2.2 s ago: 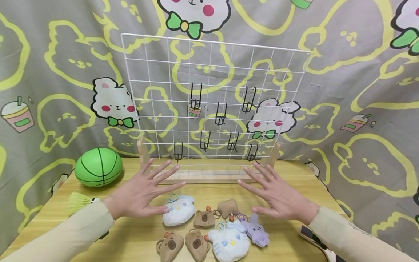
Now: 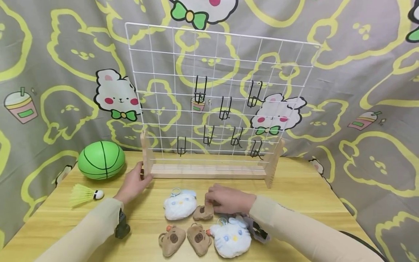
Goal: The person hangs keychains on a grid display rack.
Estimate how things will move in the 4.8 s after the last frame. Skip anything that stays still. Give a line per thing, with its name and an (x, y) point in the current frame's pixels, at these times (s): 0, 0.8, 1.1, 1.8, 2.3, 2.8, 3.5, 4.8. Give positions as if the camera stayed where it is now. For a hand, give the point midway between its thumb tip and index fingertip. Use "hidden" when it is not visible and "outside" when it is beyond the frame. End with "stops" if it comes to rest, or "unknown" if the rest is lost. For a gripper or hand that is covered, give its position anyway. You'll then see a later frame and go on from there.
brown capybara plush keychain: (203, 213) (206, 208) (206, 206) (207, 205) (205, 194) (200, 178) (191, 122) (190, 107)
right hand: (210, 211) (211, 204) (212, 202) (212, 199) (209, 188) (207, 173) (203, 120) (198, 108)

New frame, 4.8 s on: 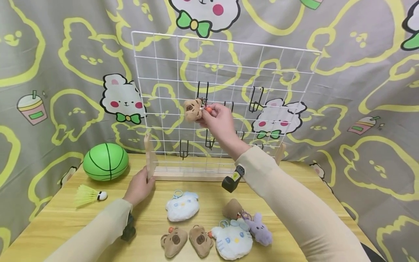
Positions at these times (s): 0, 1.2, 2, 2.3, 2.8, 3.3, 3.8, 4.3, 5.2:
brown capybara plush keychain: (193, 110) (195, 126) (205, 123) stops
right hand: (201, 111) (201, 123) (216, 145) (218, 156) (192, 187) (182, 193) (182, 198) stops

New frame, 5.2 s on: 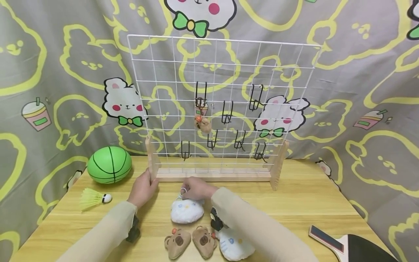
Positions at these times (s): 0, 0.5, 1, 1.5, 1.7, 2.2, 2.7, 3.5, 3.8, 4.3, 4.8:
white Hello Kitty plush keychain: (187, 210) (187, 211) (186, 214) (202, 194) (216, 188) (253, 153) (255, 135) (247, 129) (249, 130) (251, 129) (253, 129)
right hand: (183, 198) (183, 194) (180, 190) (199, 167) (214, 157) (265, 117) (270, 100) (260, 99) (261, 102) (268, 106) (282, 110)

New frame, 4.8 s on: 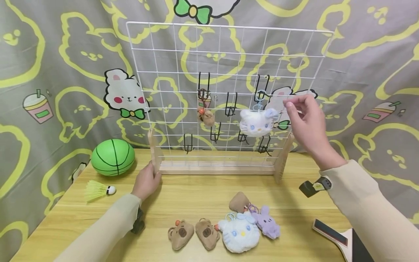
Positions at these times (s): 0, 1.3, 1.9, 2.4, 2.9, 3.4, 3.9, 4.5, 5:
purple bunny plush keychain: (268, 224) (268, 224) (269, 230) (270, 230) (271, 224) (252, 194) (236, 151) (230, 133) (228, 130)
right hand: (289, 103) (253, 212) (256, 209) (261, 207) (265, 199) (255, 169) (244, 126) (237, 109) (235, 106)

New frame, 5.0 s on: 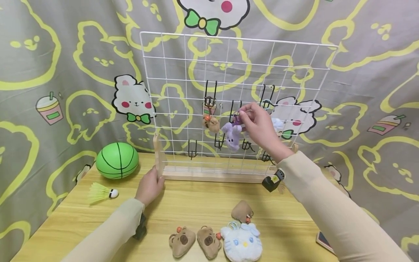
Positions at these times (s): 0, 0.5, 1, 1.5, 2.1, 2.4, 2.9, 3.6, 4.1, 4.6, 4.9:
white Hello Kitty plush keychain: (242, 243) (242, 243) (242, 243) (242, 243) (242, 243) (242, 243) (242, 253) (243, 253) (243, 252) (240, 251) (233, 239)
right hand: (240, 113) (240, 116) (242, 116) (255, 123) (239, 209) (237, 226) (233, 234) (234, 235) (233, 232) (233, 222) (231, 209)

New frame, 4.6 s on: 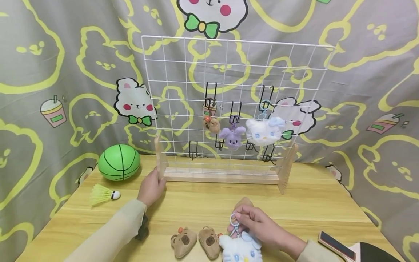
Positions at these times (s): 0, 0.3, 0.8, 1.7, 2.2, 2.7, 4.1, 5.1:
white Hello Kitty plush keychain: (241, 250) (234, 237) (227, 194) (215, 168) (214, 167) (218, 166) stops
right hand: (234, 221) (232, 208) (230, 170) (224, 147) (222, 147) (223, 150) (252, 210) (247, 226)

